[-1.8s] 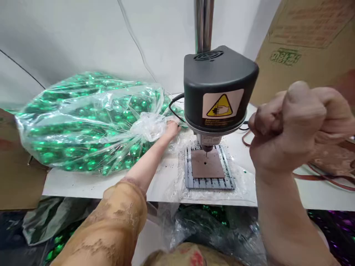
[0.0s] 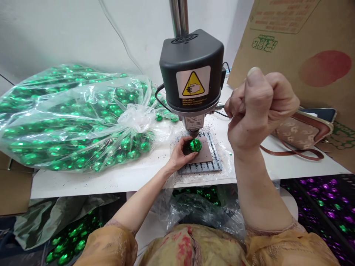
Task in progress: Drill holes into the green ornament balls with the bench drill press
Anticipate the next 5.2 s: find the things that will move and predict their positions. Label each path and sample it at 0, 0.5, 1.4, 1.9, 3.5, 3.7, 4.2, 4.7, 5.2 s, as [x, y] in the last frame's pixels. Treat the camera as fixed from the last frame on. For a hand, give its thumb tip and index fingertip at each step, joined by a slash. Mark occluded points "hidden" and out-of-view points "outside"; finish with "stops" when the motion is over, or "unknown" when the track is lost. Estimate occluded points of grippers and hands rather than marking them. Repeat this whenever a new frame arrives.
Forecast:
drill press feed lever: [222, 106] [222, 107] [222, 113] [221, 116] [220, 105] [220, 106] stops
green ornament ball: hidden hidden hidden hidden [165, 121] [169, 130] [186, 140] [193, 144] [196, 147]
left hand: [198, 152]/[193, 139] [200, 152]/[194, 140] [200, 152]/[193, 141] [200, 152]/[193, 141] [169, 119]/[165, 116] [170, 125]/[168, 122] [185, 140]/[183, 132] [193, 145]/[189, 136] [199, 153]/[193, 140]
right hand: [253, 72]/[250, 112] [252, 77]/[254, 114] [242, 118]/[247, 138] [235, 129]/[242, 145] [251, 66]/[248, 111] [250, 66]/[246, 110] [253, 66]/[249, 107] [254, 66]/[249, 107] [254, 72]/[250, 111]

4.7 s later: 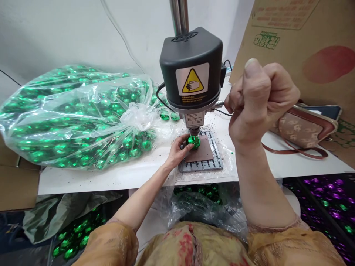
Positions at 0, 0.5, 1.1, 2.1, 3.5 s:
green ornament ball: [175, 117] [175, 117] [175, 117] [175, 117] [170, 123]
left hand: [193, 143]/[190, 135] [200, 151]/[194, 139] [200, 151]/[194, 139] [199, 150]/[193, 139] [167, 113]/[171, 117]
right hand: [252, 62]/[248, 103] [252, 68]/[250, 108] [244, 107]/[247, 130] [248, 70]/[253, 106] [250, 65]/[249, 109]

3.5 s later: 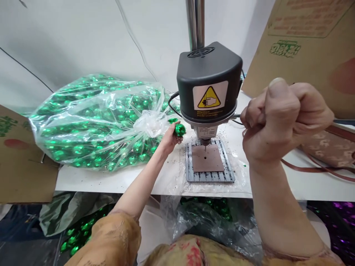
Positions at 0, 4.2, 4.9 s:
left hand: [178, 120]/[181, 123] [181, 122]/[178, 119] [177, 158]/[172, 138]
right hand: [275, 82]/[271, 125] [272, 101]/[274, 136] [269, 105]/[274, 137]

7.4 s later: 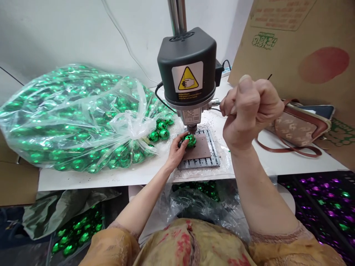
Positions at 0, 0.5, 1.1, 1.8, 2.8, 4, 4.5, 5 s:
green ornament ball: [190, 141] [193, 142] [195, 143] [195, 143] [212, 193] hidden hidden hidden
green ornament ball: [164, 134] [164, 134] [164, 134] [164, 134] [164, 134] [190, 138] [192, 140] [194, 142]
left hand: [188, 139]/[188, 133] [199, 147]/[194, 135] [200, 149]/[194, 136] [200, 149]/[194, 136] [216, 204]/[215, 186] [193, 142]/[184, 137] [198, 146]/[189, 136] [200, 149]/[192, 138]
right hand: [247, 79]/[243, 111] [244, 80]/[239, 112] [242, 78]/[247, 114] [234, 110]/[239, 132] [244, 63]/[242, 100] [243, 69]/[240, 105] [242, 68]/[241, 106] [239, 68]/[244, 106]

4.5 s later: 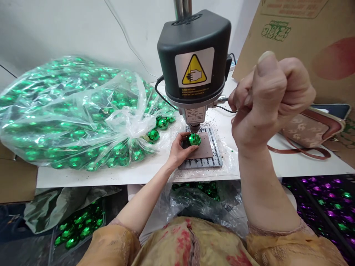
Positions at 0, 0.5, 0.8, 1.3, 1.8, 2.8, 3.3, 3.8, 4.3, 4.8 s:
green ornament ball: [194, 140] [196, 142] [197, 141] [196, 142] [201, 155] [217, 197] hidden hidden hidden hidden
green ornament ball: [162, 123] [162, 123] [162, 123] [162, 123] [162, 123] [162, 123] [174, 127] [191, 139] [196, 140] [197, 142]
right hand: [265, 56]/[256, 105] [263, 55]/[259, 104] [261, 85]/[259, 123] [248, 105]/[252, 131] [238, 120]/[248, 137] [261, 45]/[259, 94] [262, 50]/[258, 99] [263, 51]/[260, 100] [267, 47]/[259, 98] [262, 63]/[261, 110]

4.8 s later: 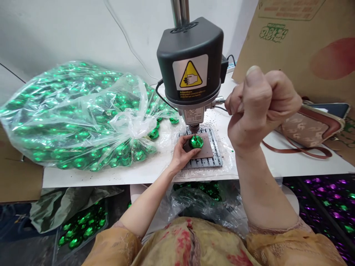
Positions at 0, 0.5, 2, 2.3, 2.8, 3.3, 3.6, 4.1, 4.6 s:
green ornament ball: [154, 134] [154, 134] [154, 134] [158, 131] [188, 143] [197, 142] [196, 141] [201, 140] [194, 139]
left hand: [201, 148]/[193, 137] [202, 149]/[193, 137] [171, 138]/[176, 136] [165, 132]/[165, 129] [195, 146]/[191, 134] [197, 147]/[192, 136] [197, 146]/[190, 134] [202, 147]/[194, 136] [201, 147]/[194, 136]
right hand: [252, 68]/[255, 110] [243, 106]/[248, 130] [252, 45]/[251, 92] [254, 46]/[246, 96] [255, 48]/[253, 94] [255, 47]/[255, 95] [257, 50]/[257, 97] [252, 65]/[256, 108] [249, 100]/[251, 128]

